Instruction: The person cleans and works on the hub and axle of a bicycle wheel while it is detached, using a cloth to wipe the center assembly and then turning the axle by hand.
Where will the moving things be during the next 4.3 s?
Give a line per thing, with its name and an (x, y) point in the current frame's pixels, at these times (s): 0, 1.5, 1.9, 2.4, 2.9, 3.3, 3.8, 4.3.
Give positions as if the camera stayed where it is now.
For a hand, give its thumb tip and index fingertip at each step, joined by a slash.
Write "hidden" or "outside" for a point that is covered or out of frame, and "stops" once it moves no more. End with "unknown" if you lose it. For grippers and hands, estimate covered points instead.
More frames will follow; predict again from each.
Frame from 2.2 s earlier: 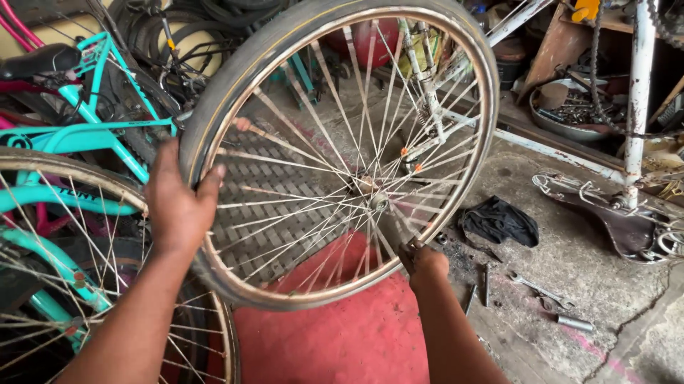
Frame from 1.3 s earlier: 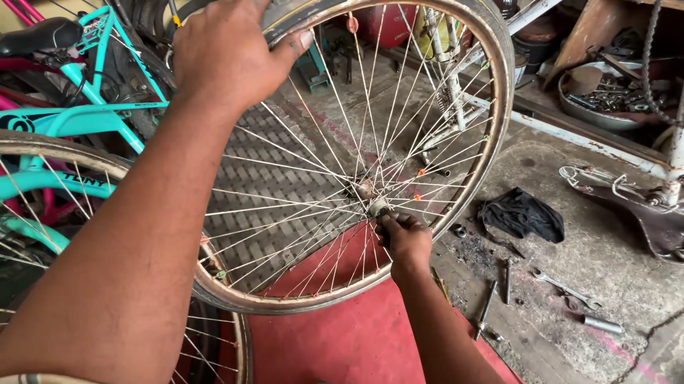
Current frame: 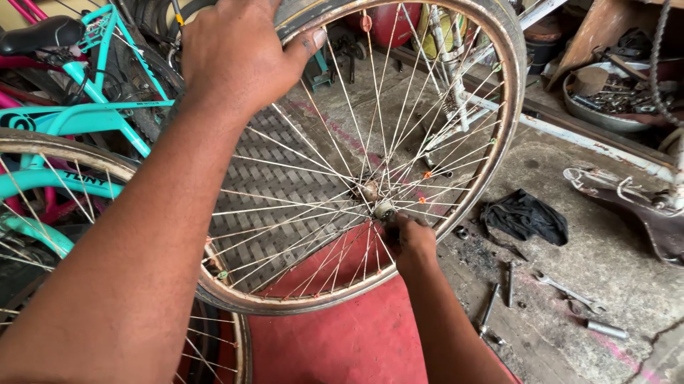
bicycle wheel with rusty rim: (355, 165) (347, 160) (344, 159) (345, 159) (352, 162) (358, 163) (356, 164) (342, 148)
left hand: (317, 36)/outside (298, 61)/outside (304, 56)/outside (242, 119)/(201, 74) (280, 58)/(244, 6) (295, 57)/(261, 1) (300, 57)/(265, 5) (269, 40)/outside
right hand: (397, 217)/(397, 217) (387, 216)/(391, 216) (409, 221)/(407, 223) (420, 238)/(416, 240) (399, 223)/(399, 216) (394, 218)/(391, 217) (390, 219)/(395, 217) (391, 207)/(385, 206)

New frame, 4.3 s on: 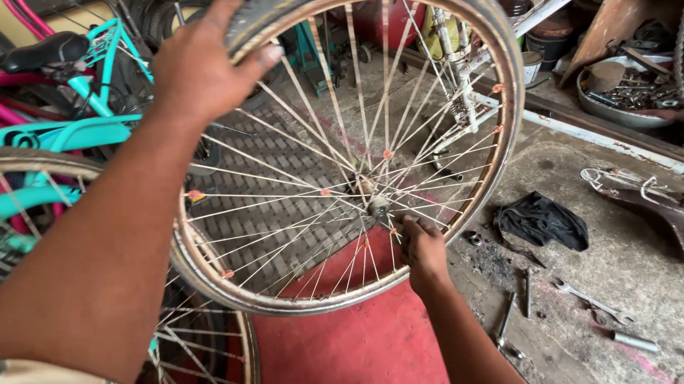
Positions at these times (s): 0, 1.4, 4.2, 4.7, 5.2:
bicycle wheel with rusty rim: (353, 162) (328, 165) hidden hidden (348, 180)
left hand: (276, 53)/outside (247, 53)/(220, 36) unknown
right hand: (405, 221)/(399, 220) (378, 219)/(376, 212) (462, 247)/(458, 244) (468, 362)/(484, 347) (515, 366)/(525, 375)

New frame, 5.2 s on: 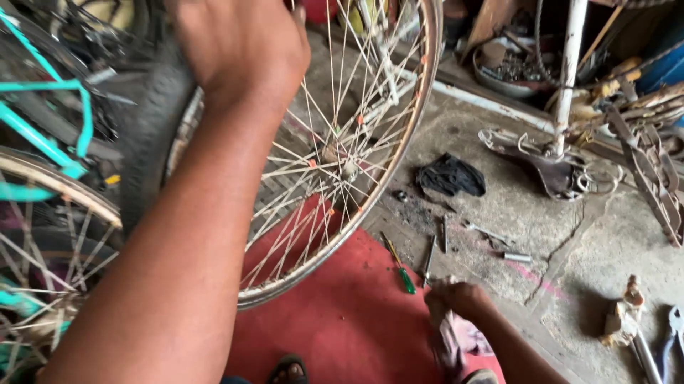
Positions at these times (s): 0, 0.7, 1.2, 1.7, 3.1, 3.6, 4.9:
bicycle wheel with rusty rim: (305, 139) (312, 130) (300, 139) (316, 145) (271, 140) stops
pink patterned cloth: (457, 339) (370, 162) (340, 206) (352, 191) (341, 244) stops
left hand: (288, 7)/outside (293, 16)/outside (288, 30)/outside (269, 30)/outside (144, 24)/(119, 1) (148, 23)/outside (152, 23)/outside
right hand: (438, 287)/(445, 293) (352, 173)/(367, 161) (357, 176)/(346, 178) (362, 186)/(367, 176) (287, 185)/(290, 159) (301, 190)/(304, 164) (314, 184)/(304, 168)

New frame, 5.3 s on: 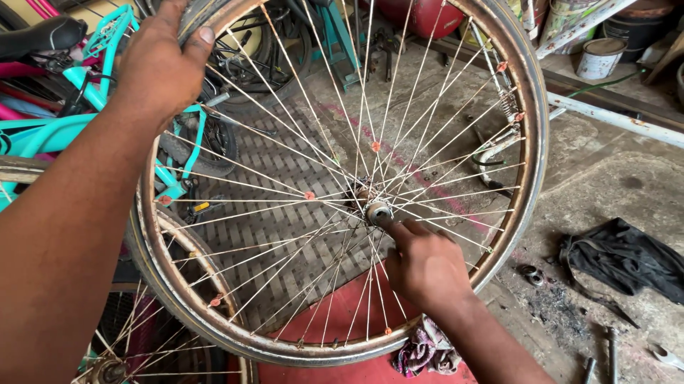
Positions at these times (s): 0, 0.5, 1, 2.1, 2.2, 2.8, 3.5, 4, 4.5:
bicycle wheel with rusty rim: (348, 181) (353, 203) (569, 300) (339, 184) (331, 182) (327, 181) stops
left hand: (207, 35)/outside (223, 17)/outside outside (183, 57)/(162, 7) (174, 65)/(154, 16) (176, 69)/(155, 19) (173, 75)/(143, 17) (180, 75)/(146, 18) (184, 76)/(151, 20)
right hand: (395, 251)/(386, 223) (461, 238)/(461, 212) outside (391, 285)/(385, 239) (385, 282)/(373, 252) (378, 262)/(366, 240) (393, 264)/(370, 213) (398, 256)/(365, 216) (395, 253)/(364, 216)

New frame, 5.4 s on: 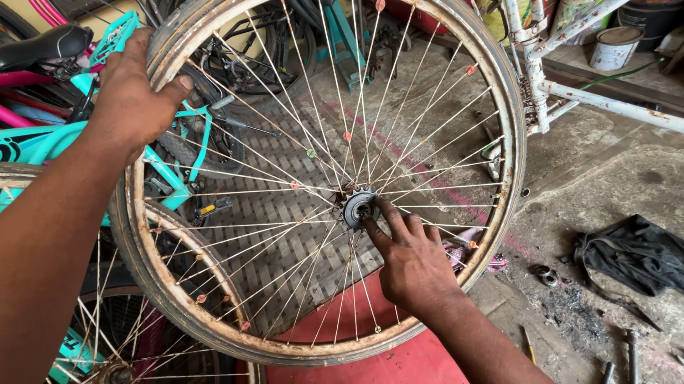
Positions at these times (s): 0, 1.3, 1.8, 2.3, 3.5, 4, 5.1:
bicycle wheel with rusty rim: (329, 181) (307, 181) hidden hidden outside hidden (433, 287)
dark metal axle rod: (608, 373) (608, 373) (608, 373) (608, 373) hidden hidden (529, 331)
left hand: (187, 87)/(147, 31) (232, 99)/(188, 48) unknown
right hand: (400, 254)/(367, 214) (474, 282)/(480, 285) outside outside/(628, 383) unknown

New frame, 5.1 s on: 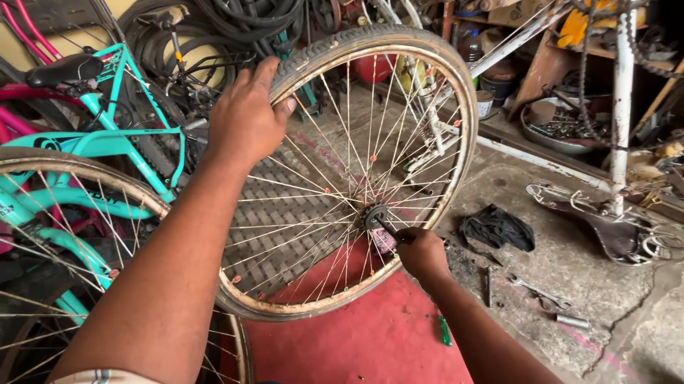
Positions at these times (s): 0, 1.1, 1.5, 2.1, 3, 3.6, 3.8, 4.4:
bicycle wheel with rusty rim: (344, 190) (341, 185) (362, 182) (382, 202) (301, 227) (294, 224) (293, 223) (300, 217)
dark metal axle rod: (389, 228) hidden hidden hidden (371, 237) (361, 235) (358, 235) (368, 228)
left hand: (290, 107)/(269, 59) (291, 121)/(268, 73) (256, 102)/(238, 66) (309, 190)/(318, 200) (337, 221)/(320, 202) (332, 220)/(309, 207) (330, 218)/(304, 204) (336, 213)/(329, 207)
right hand: (403, 243)/(399, 233) (398, 214)/(404, 209) (457, 97)/(474, 53) (408, 171)/(425, 105) (394, 246)/(383, 225) (397, 253)/(375, 228) (399, 248)/(371, 235) (361, 268)/(369, 231)

